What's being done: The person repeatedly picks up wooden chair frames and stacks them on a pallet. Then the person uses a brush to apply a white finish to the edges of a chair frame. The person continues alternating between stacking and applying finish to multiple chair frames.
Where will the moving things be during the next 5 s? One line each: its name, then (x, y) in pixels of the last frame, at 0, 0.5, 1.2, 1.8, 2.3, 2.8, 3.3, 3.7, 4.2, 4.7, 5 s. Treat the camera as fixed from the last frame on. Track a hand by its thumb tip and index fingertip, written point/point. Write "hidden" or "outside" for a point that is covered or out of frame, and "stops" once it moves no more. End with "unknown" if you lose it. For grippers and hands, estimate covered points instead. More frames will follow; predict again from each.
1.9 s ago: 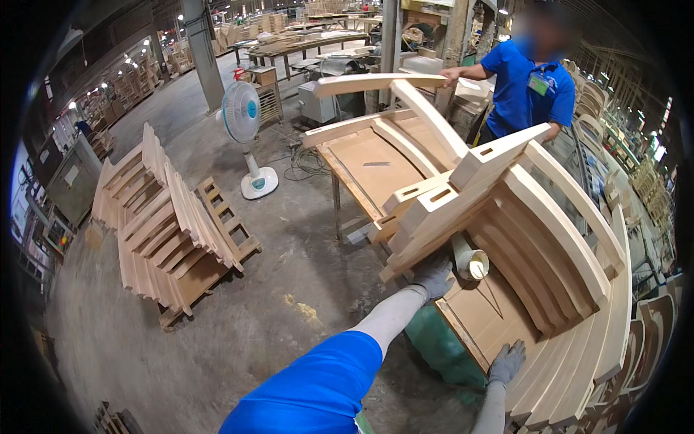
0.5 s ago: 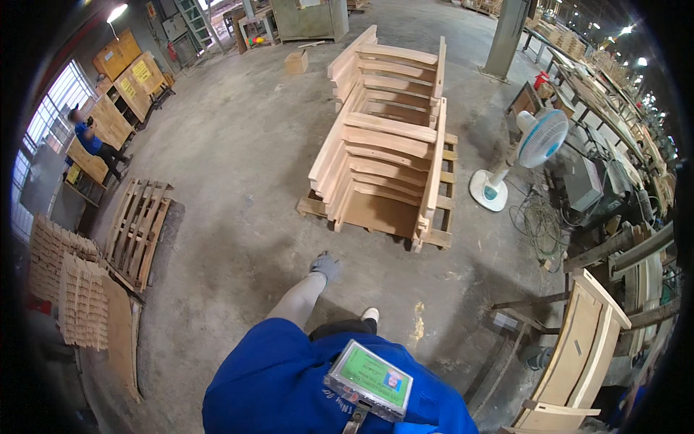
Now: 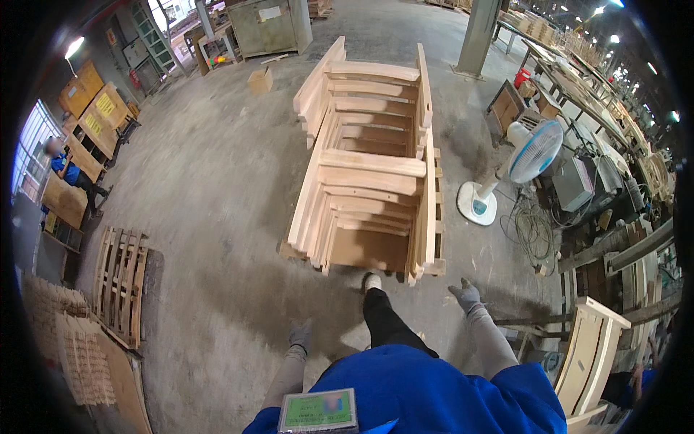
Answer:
wooden H-shaped chair frame: (372, 163) (373, 167) (376, 199) (444, 133) (561, 164) (627, 346) (630, 361) (631, 357) (629, 353) (609, 346) (609, 346)
left hand: (311, 320)/(297, 318) (309, 222)/(282, 206) (362, 199)/(362, 199) (447, 123)/(445, 119) (583, 181)/(577, 178) (635, 336)/(636, 321) (609, 382)/(605, 368) (609, 377)/(605, 372) (533, 354)/(529, 350) (442, 325)/(438, 318) (392, 276)/(387, 270)
right hand: (452, 289)/(465, 280) (424, 215)/(443, 209) (425, 265)/(438, 261) (434, 260)/(452, 258) outside (525, 431)/outside (524, 432)/outside (531, 430)/outside (534, 431)/outside (526, 421)/(522, 425) (460, 347)/(459, 345)

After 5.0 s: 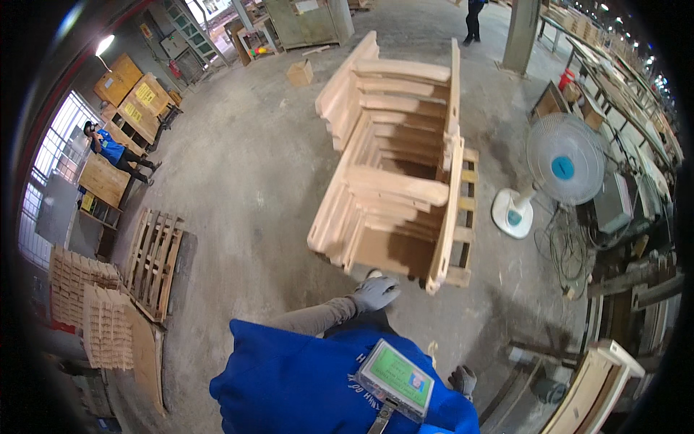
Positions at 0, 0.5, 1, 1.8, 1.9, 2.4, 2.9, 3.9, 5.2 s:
wooden H-shaped chair frame: (401, 69) (401, 69) (405, 79) (385, 199) (389, 198) (395, 192) (394, 189) (399, 245) hidden
left hand: (397, 291)/(395, 284) (335, 114)/(316, 95) (323, 128)/(318, 129) (300, 233)/(296, 222) (306, 230)/(302, 218) (326, 211)/(325, 214) (322, 184)/(331, 193) (290, 186)/(299, 191) (644, 345)/(632, 358)
right hand: (461, 369)/(462, 366) (472, 142)/(481, 141) (463, 154)/(471, 145) (445, 292)/(464, 277) (445, 285)/(464, 270) (447, 253)/(453, 253) (467, 226)/(460, 233) (477, 301)/(470, 295) unknown

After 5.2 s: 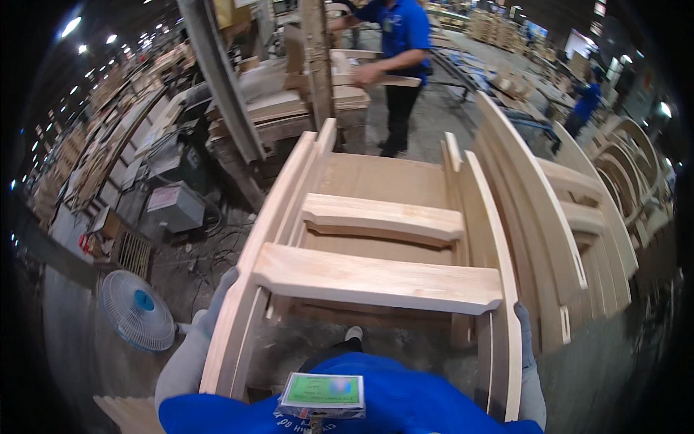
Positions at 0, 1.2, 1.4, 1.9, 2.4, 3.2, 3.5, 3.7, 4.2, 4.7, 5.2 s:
wooden H-shaped chair frame: (377, 279) (386, 186) stops
left hand: (241, 264)/(268, 268) (285, 360)/(291, 344) (318, 409)/(319, 396) outside outside outside outside outside outside outside outside
right hand: (527, 306)/(503, 305) (508, 324)/(518, 294) (499, 343)/(526, 302) (359, 410)/(355, 391) outside outside/(194, 425) outside/(274, 424) outside/(310, 424) outside outside/(281, 433) outside

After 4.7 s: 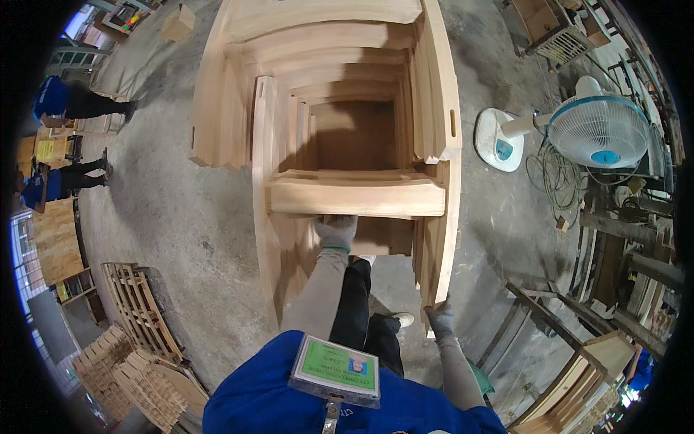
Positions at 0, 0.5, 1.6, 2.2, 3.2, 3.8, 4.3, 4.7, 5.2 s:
wooden H-shaped chair frame: (357, 197) (357, 228) outside hidden (580, 417) (587, 421) (594, 419) (594, 418) (600, 407)
left hand: (322, 208)/(332, 198) (353, 232)/(356, 215) outside unknown
right hand: (426, 308)/(441, 290) (430, 328)/(435, 322) outside (477, 412)/(485, 402) outside outside outside outside outside

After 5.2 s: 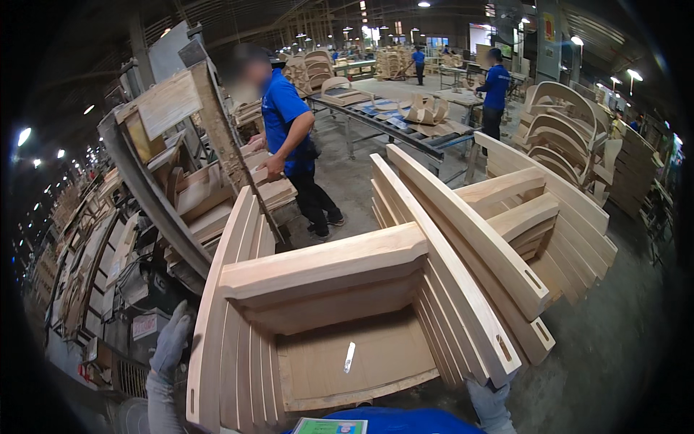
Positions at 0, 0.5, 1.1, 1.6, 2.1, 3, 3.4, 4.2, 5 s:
wooden H-shaped chair frame: (323, 260) (324, 263) (323, 264) (320, 269) (310, 285) (317, 267) (313, 266) stops
left hand: (192, 326)/(187, 305) (239, 419)/(219, 403) (233, 398)/(215, 395) (239, 396)/(229, 392) (246, 392)/(232, 393) outside unknown
right hand: (465, 381)/(501, 353) (461, 370)/(480, 356) (465, 364)/(481, 345) (462, 362)/(477, 343) (471, 353)/(481, 336) (451, 309)/(478, 288) (428, 306)/(442, 290) (437, 315)/(447, 306) outside

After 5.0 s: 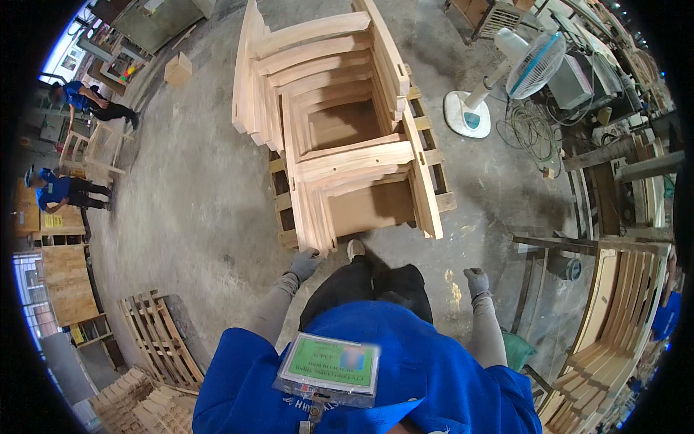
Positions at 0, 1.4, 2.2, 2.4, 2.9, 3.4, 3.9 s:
wooden H-shaped chair frame: (356, 161) (372, 186) hidden hidden hidden hidden hidden
left hand: (324, 259)/(317, 253) (346, 191)/(348, 188) unknown
right hand: (465, 271)/(469, 271) (451, 290)/(462, 277) (500, 431)/(526, 376) (590, 419)/(594, 385) unknown

